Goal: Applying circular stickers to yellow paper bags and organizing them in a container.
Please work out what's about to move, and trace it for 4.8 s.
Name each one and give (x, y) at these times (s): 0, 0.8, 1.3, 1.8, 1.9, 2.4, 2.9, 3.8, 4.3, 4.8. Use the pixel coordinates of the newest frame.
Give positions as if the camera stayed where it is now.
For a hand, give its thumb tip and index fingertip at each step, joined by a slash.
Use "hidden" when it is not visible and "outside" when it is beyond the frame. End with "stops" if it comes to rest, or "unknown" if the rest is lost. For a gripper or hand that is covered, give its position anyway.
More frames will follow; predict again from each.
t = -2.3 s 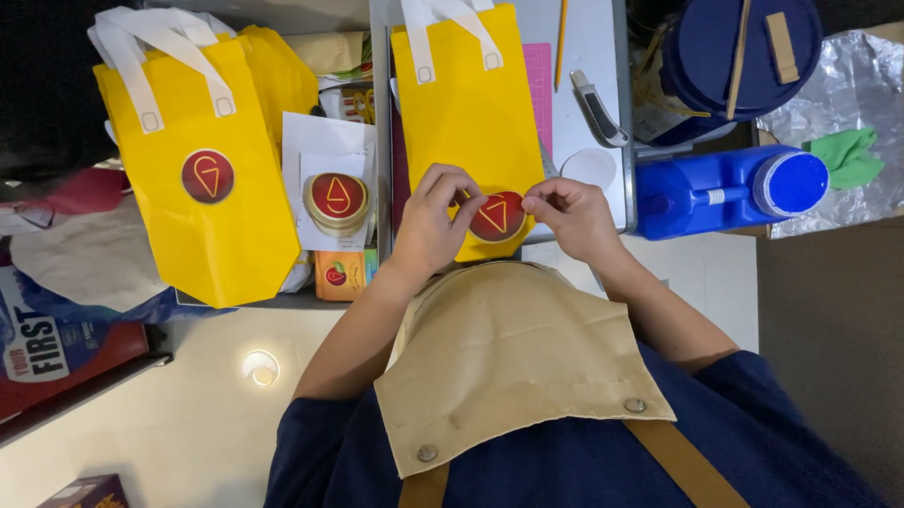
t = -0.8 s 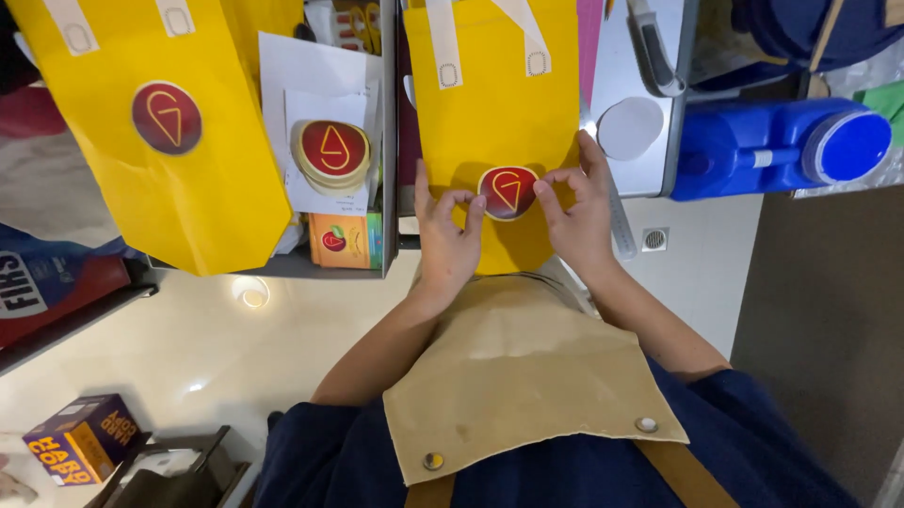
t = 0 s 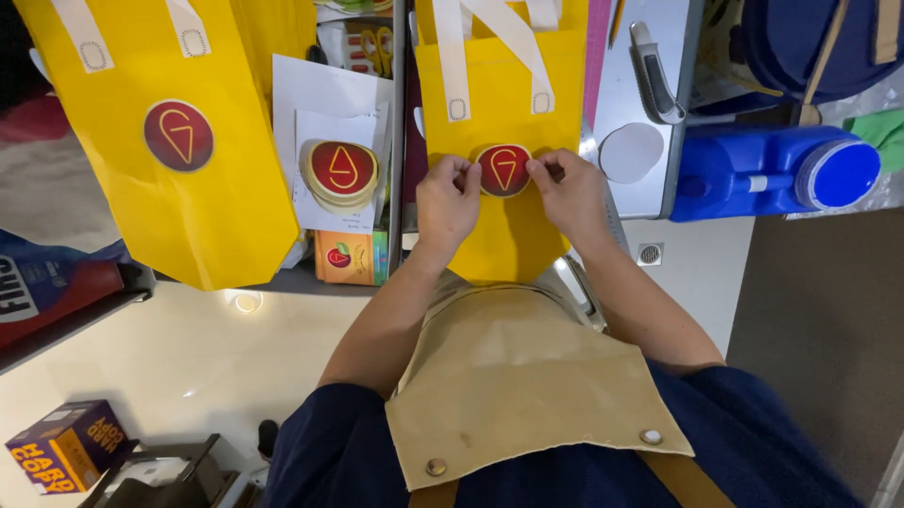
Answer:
left hand: (478, 162)/(472, 173) (475, 161)/(471, 172) (478, 162)/(473, 170) (479, 166)/(471, 174) (479, 167)/(467, 171) (488, 213)/(464, 132) (487, 217)/(461, 127) (481, 209)/(460, 128) (490, 219)/(463, 131) (492, 219)/(463, 130)
right hand: (528, 159)/(532, 167) (529, 153)/(533, 159) (528, 155)/(533, 164) (524, 158)/(533, 168) (522, 161)/(534, 170) (480, 213)/(481, 166) (479, 224)/(472, 176) (470, 203)/(473, 149) (508, 222)/(499, 175) (513, 212)/(510, 166)

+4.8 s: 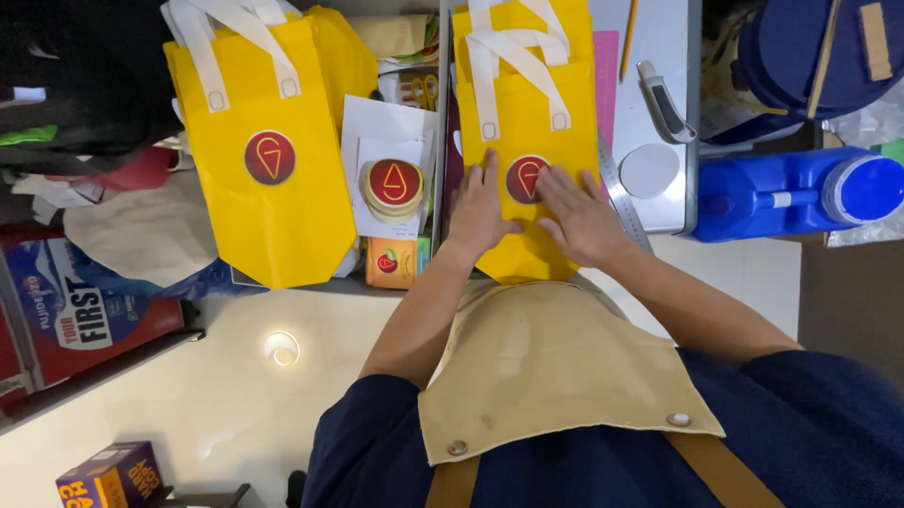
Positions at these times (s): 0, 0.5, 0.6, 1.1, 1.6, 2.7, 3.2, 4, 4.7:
round red logo sticker: (528, 179) (519, 184) (525, 185) (571, 147) (385, 125) hidden hidden hidden hidden
yellow bag with white handles: (528, 167) (519, 170) (525, 171) (573, 131) (370, 114) (272, 139) (271, 135) (299, 140) (297, 142)
stack of yellow bags: (268, 157) (268, 157) (268, 157) (268, 157) (257, 182) (284, 125) (278, 129) (284, 140) (275, 146)
left hand: (520, 229)/(493, 151) (510, 236)/(451, 203) (510, 237)/(452, 203) (502, 219)/(477, 176) (245, 257)/(242, 228) (304, 289)/(207, 277) (325, 300)/(224, 269) (284, 302)/(239, 265) (294, 295)/(218, 268)
right hand: (539, 220)/(534, 182) (565, 212)/(592, 176) (575, 208)/(594, 176) (625, 155)/(644, 135) (418, 157)/(419, 118) (295, 146)/(310, 144) (295, 148)/(306, 148) (375, 143)/(375, 145) (301, 148)/(307, 149)

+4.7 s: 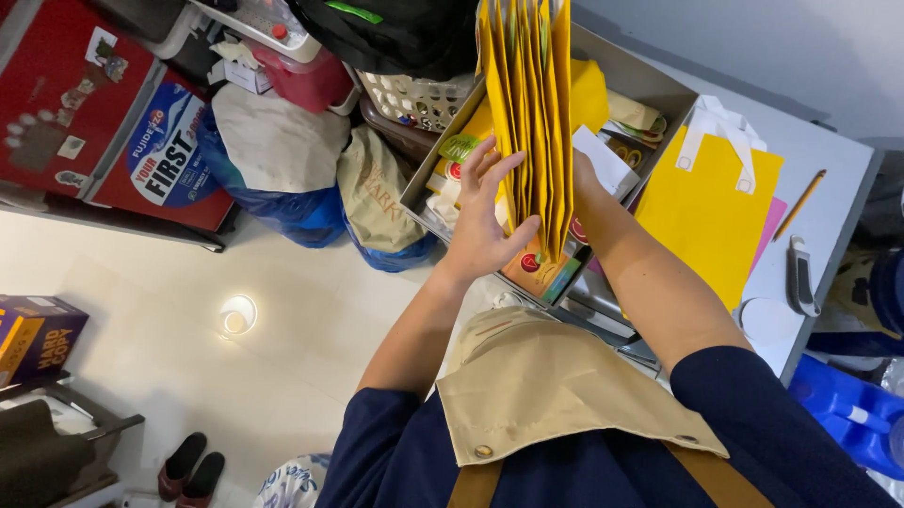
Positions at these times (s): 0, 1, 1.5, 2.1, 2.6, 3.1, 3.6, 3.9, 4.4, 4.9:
round red logo sticker: hidden (507, 127) (498, 143) (516, 144) stops
yellow bag with white handles: (564, 124) (504, 129) (495, 148) (512, 148) stops
stack of yellow bags: (530, 120) (440, 112) (444, 109) (464, 67) stops
round red logo sticker: (593, 214) (593, 214) (593, 214) (588, 200) (697, 251) (741, 298) (844, 320) (851, 328) (863, 335) (883, 326)
round white sticker backing: hidden hidden hidden hidden hidden hidden (751, 328) (754, 336) (761, 345) (780, 343)
left hand: (542, 217)/(523, 156) (474, 201)/(431, 151) (442, 193)/(419, 167) (572, 242)/(562, 209) (673, 239)/(672, 232) (758, 274)/(764, 274) (883, 304)/(881, 304) (897, 318)/(886, 325) outside/(903, 333) outside/(893, 317)
right hand: (559, 130)/(543, 138) (546, 137)/(549, 138) (606, 184)/(607, 162) (584, 217)/(589, 210) (681, 247)/(693, 216) (733, 288)/(727, 283) (813, 322)/(812, 318) (812, 339)/(808, 333) (819, 345)/(801, 340) (830, 331)/(833, 319)

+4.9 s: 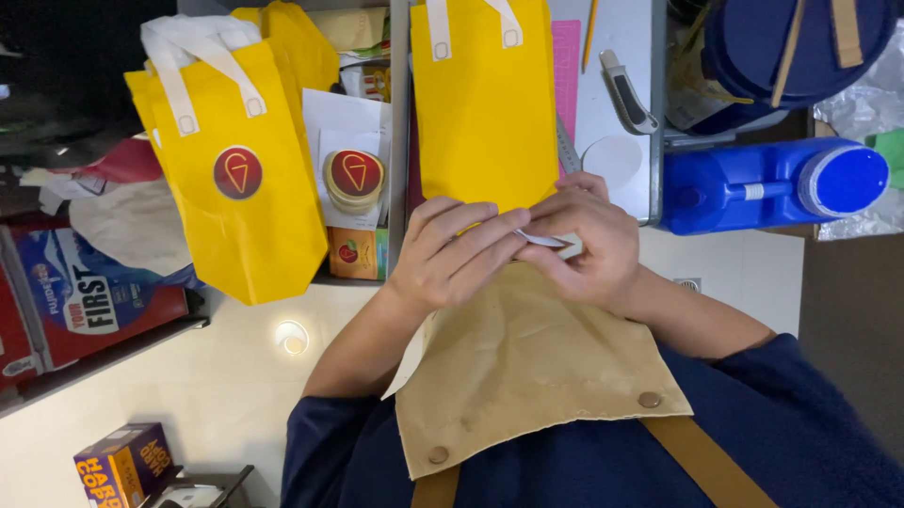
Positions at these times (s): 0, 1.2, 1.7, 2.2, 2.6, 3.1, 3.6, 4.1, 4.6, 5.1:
round red logo sticker: (537, 238) (512, 189) (496, 141) (484, 101) (479, 112) (492, 184) (489, 177) stops
yellow bag with white handles: (486, 113) (486, 113) (486, 113) (483, 109) (481, 114) (488, 160) stops
round white sticker backing: (547, 241) (608, 160) stops
left hand: (516, 240)/(523, 238) (491, 170)/(487, 167) (465, 141)/(462, 149) (465, 111)/(464, 118) (456, 119)/(455, 124) (468, 189)/(467, 195) (470, 175)/(465, 186) stops
right hand: (519, 252)/(527, 231) (541, 178)/(543, 172) (524, 129)/(520, 138) (507, 95)/(513, 100) (502, 106)/(508, 106) (516, 174)/(520, 178) (511, 169)/(519, 176) stops

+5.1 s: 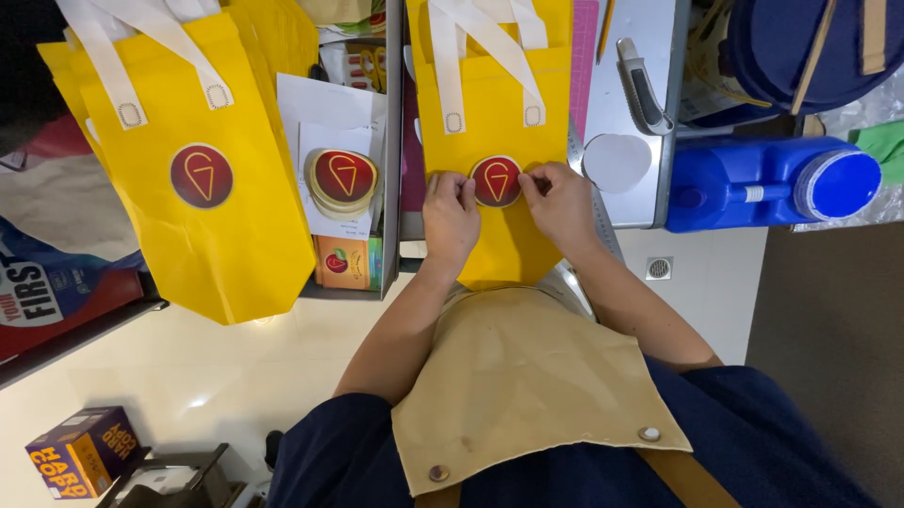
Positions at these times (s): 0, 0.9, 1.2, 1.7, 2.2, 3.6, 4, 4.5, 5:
left hand: (468, 180)/(467, 187) (475, 183)/(469, 190) (486, 196)/(476, 164) (483, 219)/(459, 145) (492, 220)/(458, 144) (487, 225)/(458, 144) (492, 227)/(459, 144) (493, 224)/(458, 143) (477, 223)/(415, 181)
right hand: (517, 175)/(526, 182) (516, 178)/(526, 184) (521, 178)/(529, 183) (470, 210)/(473, 161) (465, 195)/(472, 142) (488, 234)/(479, 191) (492, 231)/(481, 193) (501, 224)/(487, 190) (536, 206)/(558, 158)

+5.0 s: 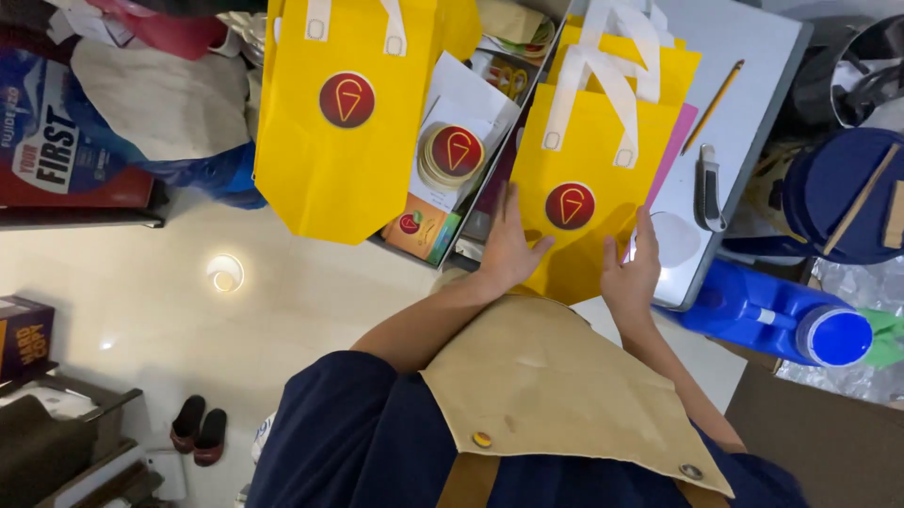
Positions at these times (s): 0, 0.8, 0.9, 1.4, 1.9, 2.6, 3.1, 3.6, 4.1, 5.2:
round red logo sticker: (569, 206) (394, 72) (346, 83) (330, 88) stops
yellow bag with white handles: (576, 190) (395, 68) (346, 82) (328, 91) stops
stack of round red stickers: (452, 155) (452, 155) (452, 155) (452, 155) (455, 163) (441, 38) (466, 16) outside (429, 3) (447, 122)
white paper sheets: (465, 113) (465, 113) (465, 113) (465, 113) (465, 113) (459, 142) (433, 164) (438, 156) (444, 147) (420, 168)
left hand: (551, 236)/(512, 182) (335, 77)/(292, 25) (308, 85)/(266, 46) (429, 140)/(430, 97) (459, 182)/(459, 123) (445, 33)/(439, 3) (462, 10)/outside outside outside (444, 119)/(447, 95)
right hand: (611, 239)/(644, 207) (693, 193)/(701, 165) (668, 214)/(686, 190) (646, 242)/(665, 221) (629, 249)/(640, 232) (489, 106)/(496, 65) (448, 172)/(444, 164) (460, 155)/(458, 138) (493, 73)/(489, 83) (498, 109)/(502, 114)

